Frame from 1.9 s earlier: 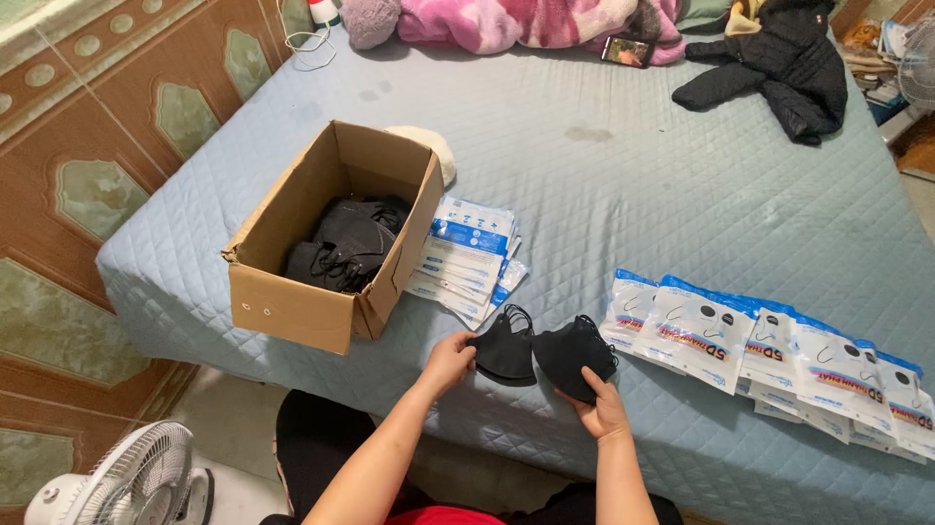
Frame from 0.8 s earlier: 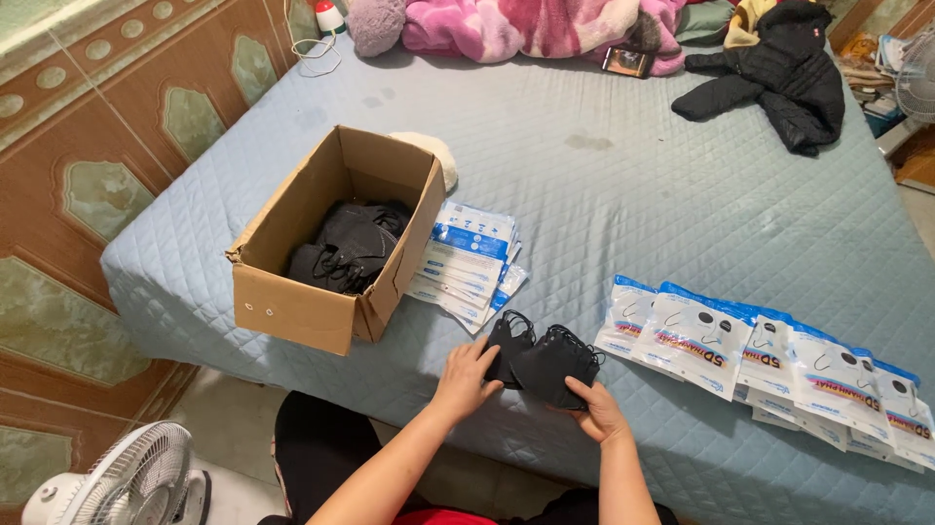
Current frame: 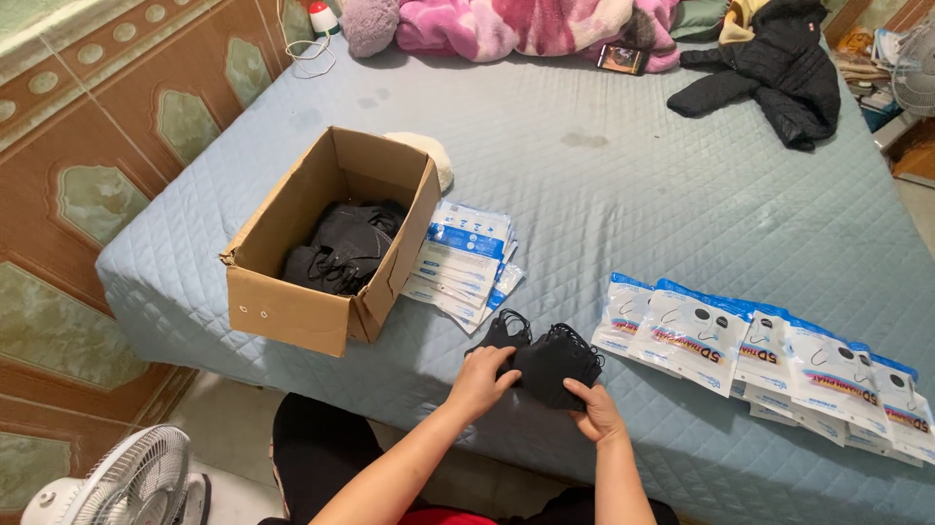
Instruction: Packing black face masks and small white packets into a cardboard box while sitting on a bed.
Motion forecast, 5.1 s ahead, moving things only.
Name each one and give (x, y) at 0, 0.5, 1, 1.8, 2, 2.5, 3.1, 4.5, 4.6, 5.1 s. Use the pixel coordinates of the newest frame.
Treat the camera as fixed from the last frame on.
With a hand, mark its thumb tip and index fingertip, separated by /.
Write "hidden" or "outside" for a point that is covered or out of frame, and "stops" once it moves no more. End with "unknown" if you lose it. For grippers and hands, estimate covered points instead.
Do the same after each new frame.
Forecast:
stack of black face masks: (558, 366) (557, 365) (580, 364) (575, 364) (570, 364) (565, 365) (562, 365) (572, 364) stops
black face mask: hidden (538, 364) (516, 329) (504, 351) (501, 340) (501, 340) (501, 340) hidden hidden hidden
black face mask: hidden hidden hidden hidden hidden hidden (543, 362) (498, 337) stops
left hand: (518, 372)/(515, 350) (512, 368)/(515, 344) (481, 330)/(483, 325) (474, 347)/(478, 340) (471, 341)/(478, 340) (520, 364)/(518, 333) (513, 363)/(521, 356) (470, 342)/(475, 334) stops
right hand: (563, 380)/(557, 369) (559, 381)/(555, 367) (582, 375)/(580, 358) (579, 378)/(575, 366) (576, 379)/(572, 365) (570, 379)/(568, 363) (567, 376)/(563, 361) (577, 376)/(574, 361) stops

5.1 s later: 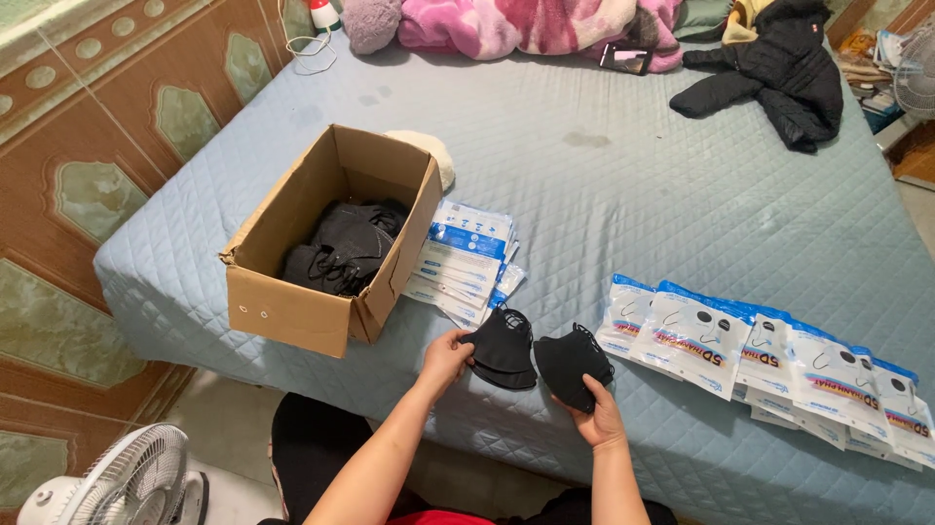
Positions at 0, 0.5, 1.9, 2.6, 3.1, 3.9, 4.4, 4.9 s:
black face mask: hidden hidden hidden hidden hidden (526, 350) (499, 332) (501, 342)
left hand: (471, 345)/(477, 337) (471, 346)/(477, 337) (470, 347)/(477, 336) (479, 346)/(483, 338) (523, 367)/(519, 343) (495, 345)/(491, 348) (468, 334)/(468, 332) (470, 340)/(475, 332)
right hand: (584, 376)/(579, 361) (583, 375)/(578, 362) (581, 375)/(576, 362) (571, 381)/(572, 357) (565, 380)/(565, 358) (569, 380)/(568, 362) (569, 379)/(569, 361) (585, 378)/(584, 368)

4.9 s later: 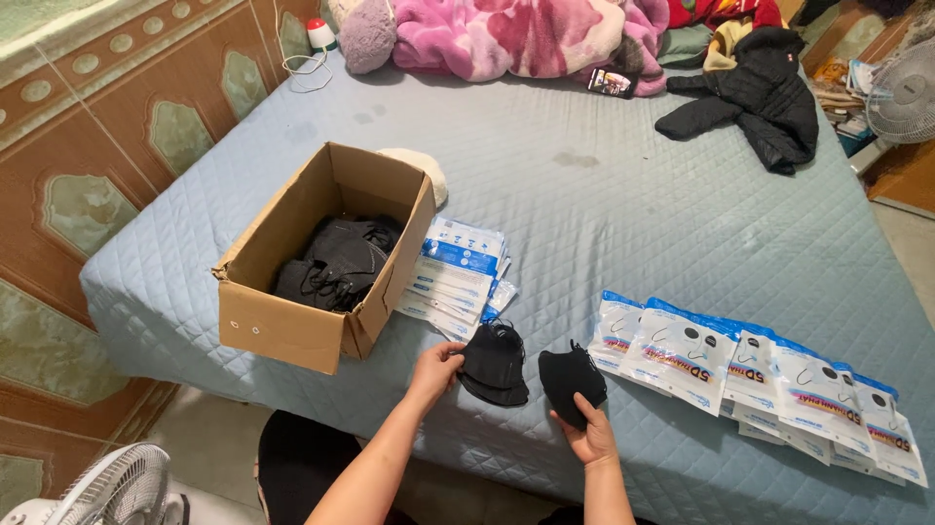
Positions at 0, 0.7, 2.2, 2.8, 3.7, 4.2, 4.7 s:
left hand: (461, 356)/(467, 348) (464, 360)/(469, 350) (463, 360)/(469, 352) (463, 362)/(468, 353) (464, 359)/(466, 350) (462, 361)/(467, 352) (512, 372)/(507, 354)

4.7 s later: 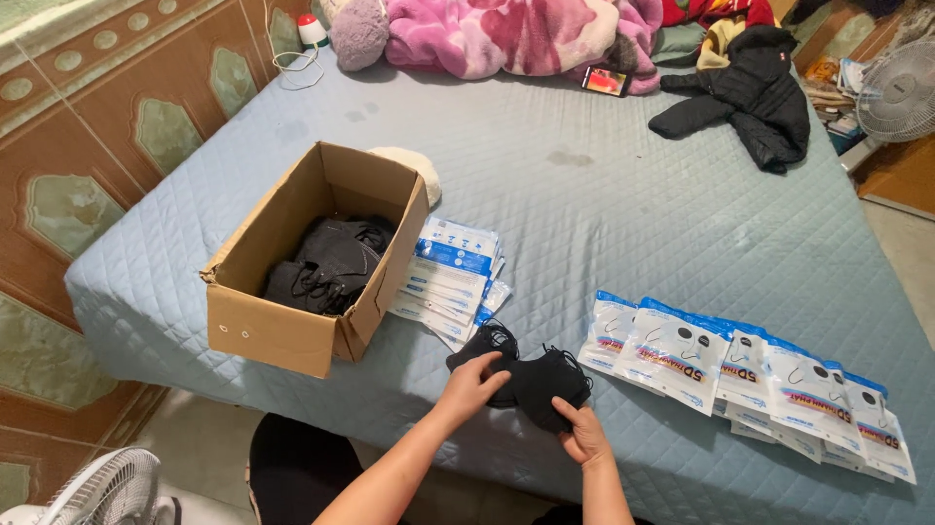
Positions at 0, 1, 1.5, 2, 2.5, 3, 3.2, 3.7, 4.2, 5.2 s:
stack of black face masks: (549, 388) (556, 385) (560, 382) (560, 382) (555, 386) (537, 389) stops
black face mask: hidden (526, 375) (492, 359) (489, 361) (490, 366) (490, 357) stops
left hand: (507, 373)/(501, 354) (499, 365)/(497, 365) (468, 358)/(472, 348) (458, 356)/(464, 345) (465, 366)/(465, 353) (482, 404)/(478, 347) (484, 407)/(482, 354) (488, 404)/(484, 354) (485, 400)/(486, 360) (486, 399)/(487, 362)
right hand: (553, 399)/(555, 375) (556, 392)/(557, 379) (570, 393)/(568, 379) (575, 391)/(565, 382) (562, 396)/(561, 379) (549, 397)/(544, 382) stops

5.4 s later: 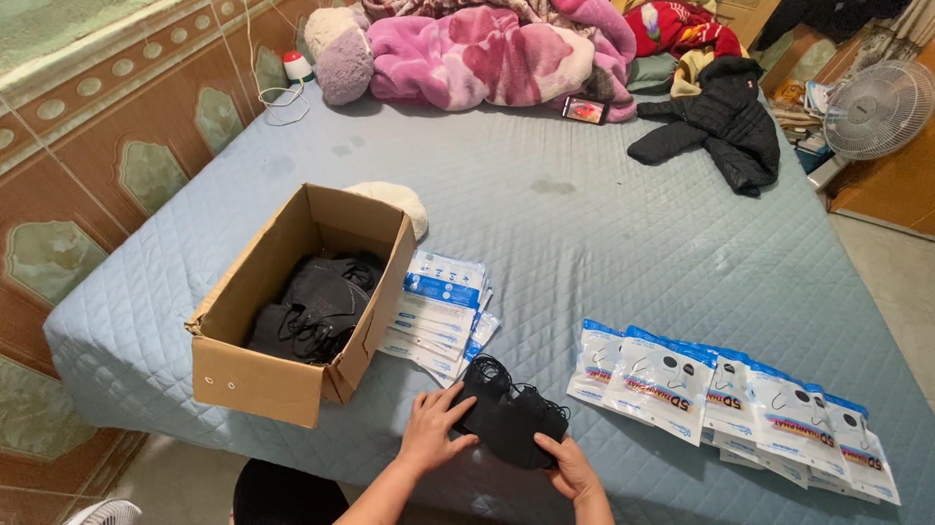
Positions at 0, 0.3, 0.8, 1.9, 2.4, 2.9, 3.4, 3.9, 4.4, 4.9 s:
stack of black face masks: (522, 427) (522, 427) (524, 427) (524, 427) (524, 427) (524, 427) (526, 428) (530, 425) (537, 421) (562, 416)
black face mask: hidden hidden hidden hidden hidden hidden hidden hidden (515, 419) (480, 396)
left hand: (477, 438)/(475, 399) (478, 439)/(475, 399) (478, 439)/(475, 399) (478, 439)/(475, 400) (478, 440)/(474, 400) (478, 439)/(475, 400) (478, 440)/(474, 398) (499, 421)/(492, 391) (489, 417)/(489, 408) (459, 392)/(464, 380)
right hand: (534, 436)/(527, 419) (534, 435)/(529, 419) (535, 436)/(531, 418) (535, 436)/(530, 417) (535, 436)/(531, 416) (535, 436)/(530, 417) (536, 435)/(532, 418) (536, 437)/(535, 413) (542, 431)/(539, 414) (578, 427)/(562, 407)

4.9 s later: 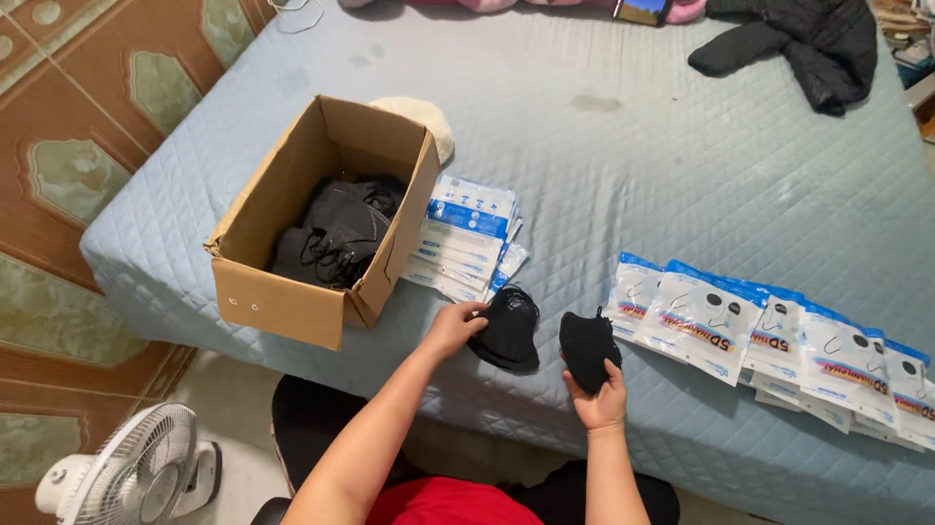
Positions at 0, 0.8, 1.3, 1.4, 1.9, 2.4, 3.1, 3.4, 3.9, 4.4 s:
stack of black face masks: (589, 349) (560, 353) (558, 352) (566, 351) (572, 348) (566, 354) (555, 357) (562, 355) (578, 347) (574, 348)
black face mask: hidden hidden (544, 361) (532, 344) (501, 324) (497, 318) (497, 318) (497, 318) hidden hidden
black face mask: hidden hidden hidden hidden hidden hidden (539, 353) (532, 345) (502, 325) (502, 326)
left hand: (483, 321)/(489, 309) (520, 341)/(516, 317) (510, 339)/(516, 330) (501, 322)/(509, 319) (471, 321)/(479, 312) (471, 318)/(474, 310) (520, 347)/(519, 335) (505, 336)/(505, 337) (473, 316)/(475, 315) (468, 319)/(473, 312)
right hand: (605, 360)/(590, 340) (563, 365)/(562, 348) (573, 355)/(562, 347) (577, 352)/(566, 343) (589, 354)/(575, 346) (574, 360)/(569, 347) (558, 365)/(558, 347) (576, 352)/(567, 343) (593, 351)/(583, 340) (600, 349)/(579, 339)

